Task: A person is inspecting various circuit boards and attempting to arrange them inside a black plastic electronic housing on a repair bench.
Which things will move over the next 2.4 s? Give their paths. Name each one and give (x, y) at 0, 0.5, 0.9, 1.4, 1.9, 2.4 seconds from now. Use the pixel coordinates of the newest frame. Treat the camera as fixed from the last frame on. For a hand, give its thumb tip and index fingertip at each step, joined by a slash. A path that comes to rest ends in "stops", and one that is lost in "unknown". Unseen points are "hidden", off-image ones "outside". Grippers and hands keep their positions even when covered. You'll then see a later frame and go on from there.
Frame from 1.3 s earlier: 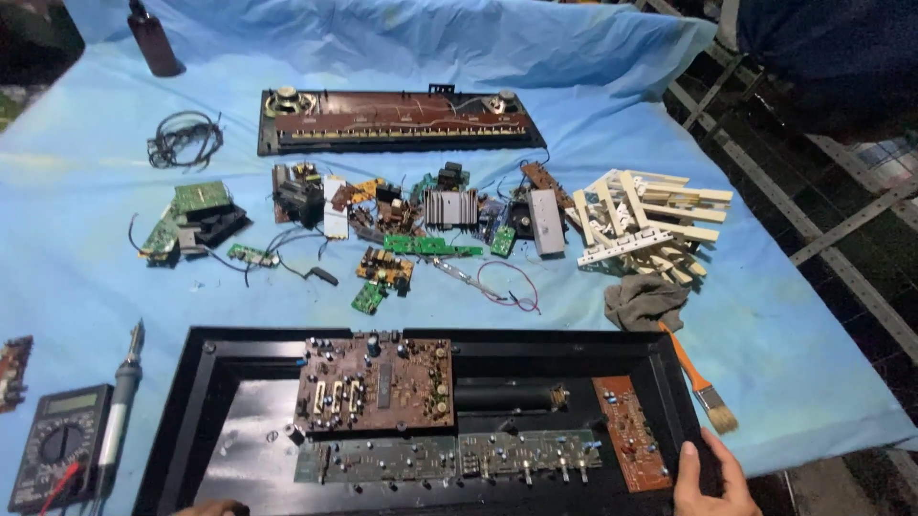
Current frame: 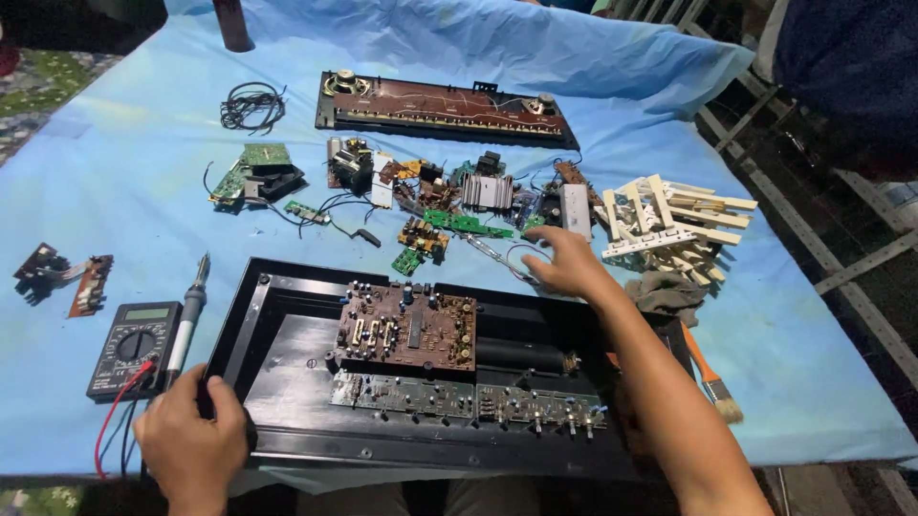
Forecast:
small green circuit board: (407, 261) (407, 261) (407, 261) (407, 261) (407, 261) (426, 232)
right hand: (524, 257)/(525, 232) (464, 250)/(465, 228) (424, 246)/(414, 221) (431, 254)/(423, 217) (417, 255)/(415, 228) (437, 237)/(433, 228)

